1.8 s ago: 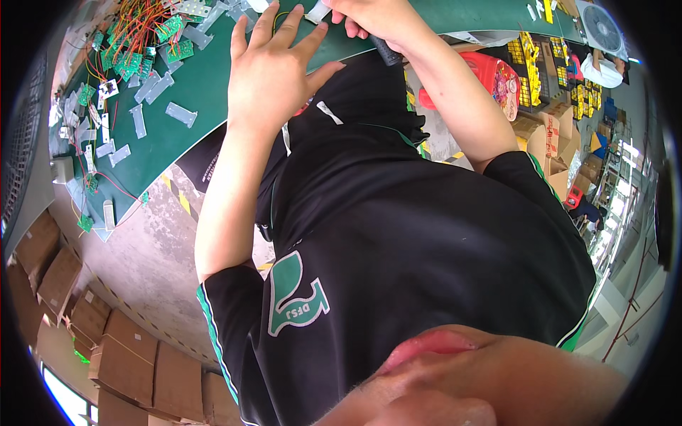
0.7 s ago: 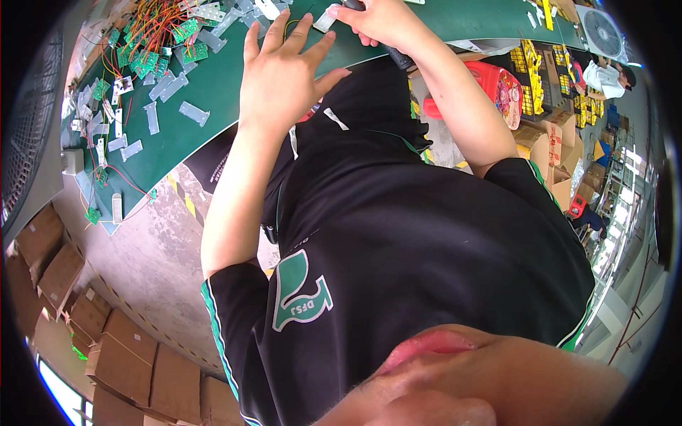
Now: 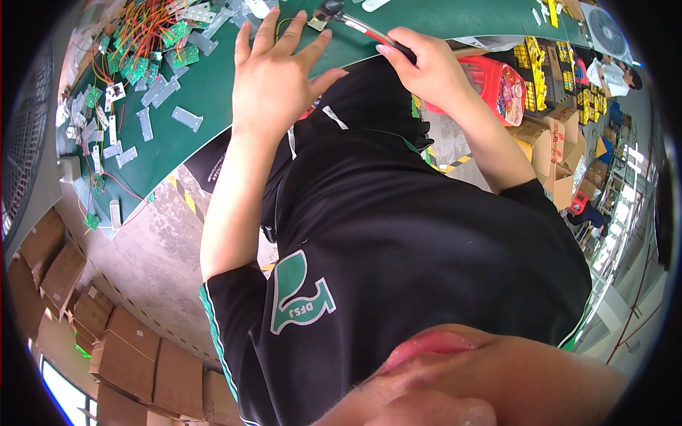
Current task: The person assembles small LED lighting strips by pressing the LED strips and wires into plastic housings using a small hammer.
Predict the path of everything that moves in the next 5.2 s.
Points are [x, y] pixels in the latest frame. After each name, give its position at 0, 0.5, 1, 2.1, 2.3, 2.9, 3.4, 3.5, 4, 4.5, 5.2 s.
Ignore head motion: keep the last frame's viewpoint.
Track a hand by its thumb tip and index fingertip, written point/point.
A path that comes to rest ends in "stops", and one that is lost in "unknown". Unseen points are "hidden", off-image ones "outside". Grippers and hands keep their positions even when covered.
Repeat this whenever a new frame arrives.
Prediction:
small hammer with red and black handle: [362, 28] [371, 19] [405, 24] outside outside outside hidden hidden hidden hidden hidden
white plastic housing: hidden hidden hidden hidden hidden hidden outside outside outside [305, 30] [311, 28]
right hand: [383, 49]/[392, 47] [388, 37]/[395, 32] [404, 30]/[411, 27] outside outside outside unknown

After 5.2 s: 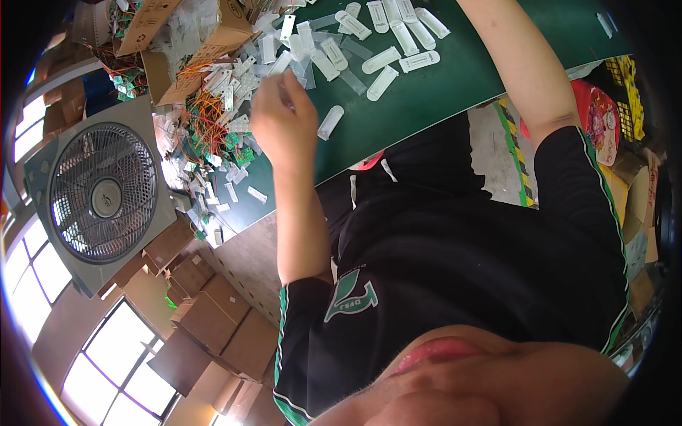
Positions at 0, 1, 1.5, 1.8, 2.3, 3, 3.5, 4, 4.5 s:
small hammer with red and black handle: hidden hidden hidden hidden [351, 40] [295, 141] [305, 130] [306, 100] [307, 104]
LED strip with wires and green circuit board: hidden [169, 49] [166, 135] [97, 195] [368, 196] [315, 164] [312, 146] [313, 136] [322, 135]
left hand: [296, 79]/[292, 86] [179, 33]/[181, 38] [117, 154]/[122, 149] [71, 248]/[74, 225] [363, 205]/[373, 197] [321, 180]/[310, 168] [319, 165]/[311, 153] [310, 155]/[302, 141] [303, 159]/[305, 153]
right hand: outside outside outside outside [299, 40]/[320, 39] [310, 167]/[332, 160] [315, 150]/[339, 151] [316, 123]/[334, 124] [324, 129]/[341, 126]

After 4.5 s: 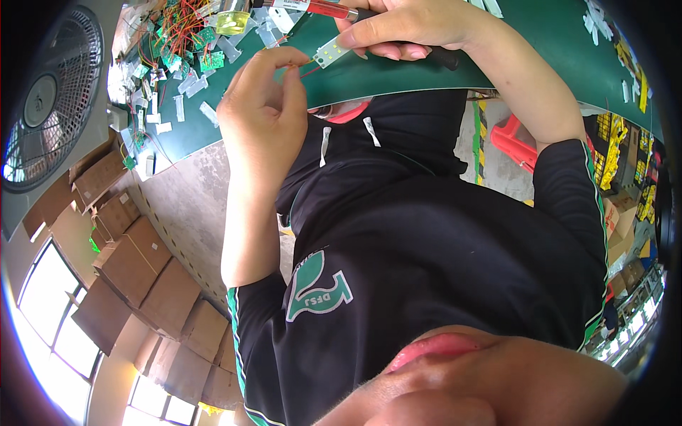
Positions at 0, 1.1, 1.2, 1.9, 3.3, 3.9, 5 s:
small hammer with red and black handle: [332, 10] [339, 18] [339, 17] [337, 16] [349, 26] [340, 19] [342, 19]
LED strip with wires and green circuit board: [331, 51] [336, 41] [336, 41] [337, 30] [332, 51] stops
left hand: [293, 75]/[300, 67] [322, 61]/[315, 44] [322, 60]/[315, 43] [310, 41]/[315, 24] [322, 76]/[313, 56] [331, 72]/[312, 54] [324, 71]/[313, 53]
right hand: [342, 43]/[359, 49] [356, 37]/[378, 38] [354, 36]/[377, 38] [361, 33]/[385, 46] [335, 51]/[347, 59] [344, 41]/[375, 43] [339, 46]/[375, 54]

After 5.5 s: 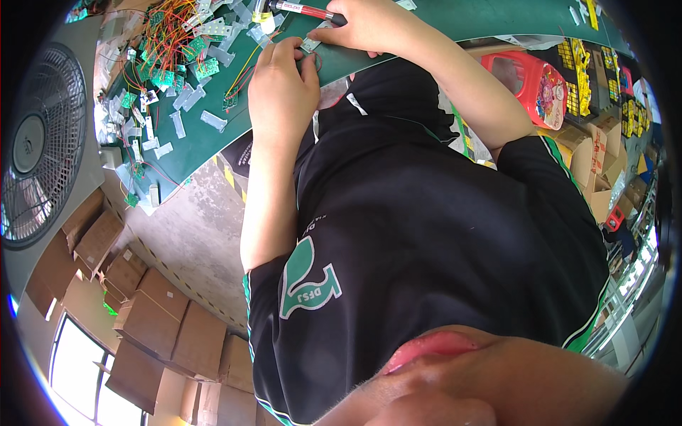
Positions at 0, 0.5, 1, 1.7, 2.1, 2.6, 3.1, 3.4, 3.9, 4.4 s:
small hammer with red and black handle: [317, 13] [318, 12] [320, 11] [311, 12] [312, 12] [312, 13] [314, 12] [311, 10] [306, 8] [302, 7]
left hand: [309, 58]/[300, 46] [315, 55]/[298, 44] [299, 55]/[289, 39] [306, 62]/[304, 57] [311, 75]/[315, 54] [312, 80]/[314, 55] [314, 76]/[315, 51] [319, 78]/[317, 52] [323, 74]/[321, 49] [321, 73]/[320, 49]
right hand: [318, 36]/[355, 36] [318, 36]/[350, 33] [317, 35]/[350, 33] [318, 33]/[346, 39] [322, 34]/[349, 41] [321, 33]/[349, 39] [322, 31]/[349, 34] outside outside [328, 28]/[335, 14]

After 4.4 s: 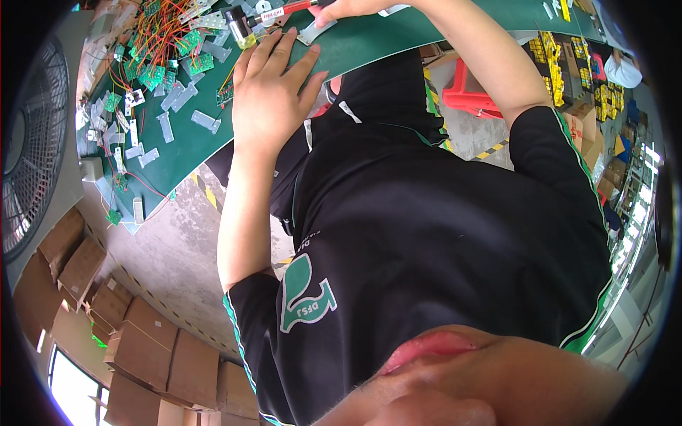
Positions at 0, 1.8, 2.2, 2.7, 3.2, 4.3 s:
small hammer with red and black handle: [298, 6] [362, 38] [376, 22] [377, 28] [311, 27] outside
left hand: [318, 73]/[317, 48] [322, 72]/[318, 49] [319, 72]/[319, 48] [317, 75]/[317, 51] [313, 82]/[305, 51] [280, 67]/[269, 56]
right hand: [325, 27]/[330, 15] [377, 45]/[380, 38] [388, 40]/[393, 35] [387, 40]/[395, 35] [325, 43]/[321, 26] unknown

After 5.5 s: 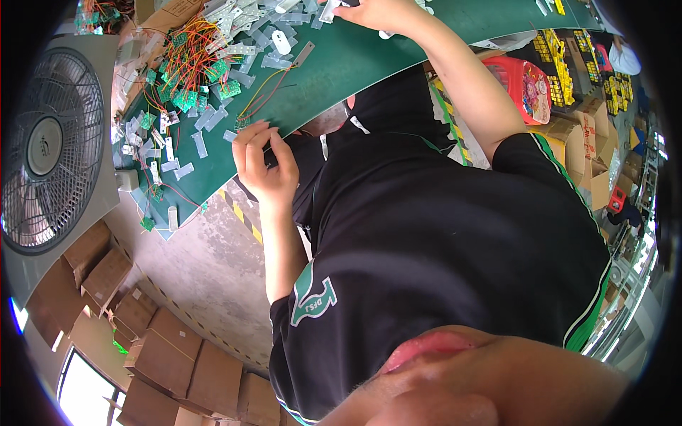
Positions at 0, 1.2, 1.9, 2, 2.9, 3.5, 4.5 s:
small hammer with red and black handle: [347, 2] [336, 33] [342, 32] [342, 33] [353, 41] [354, 46] hidden
LED strip with wires and green circuit board: [304, 53] [304, 53] [304, 53] [304, 53] [332, 67] stops
white plastic housing: [329, 11] [314, 59] [324, 64] stops
left hand: [274, 135]/[273, 130] [308, 74]/[302, 69] [300, 74]/[303, 65] [303, 79]/[305, 69] [302, 80]/[307, 74] [312, 83]/[310, 71] [329, 79]/[309, 66]
right hand: [335, 10]/[338, 5] [320, 54]/[327, 61] [333, 51]/[342, 57] [333, 53]/[343, 58] [339, 56]/[349, 61] [338, 58]/[351, 64] [335, 55]/[347, 51]

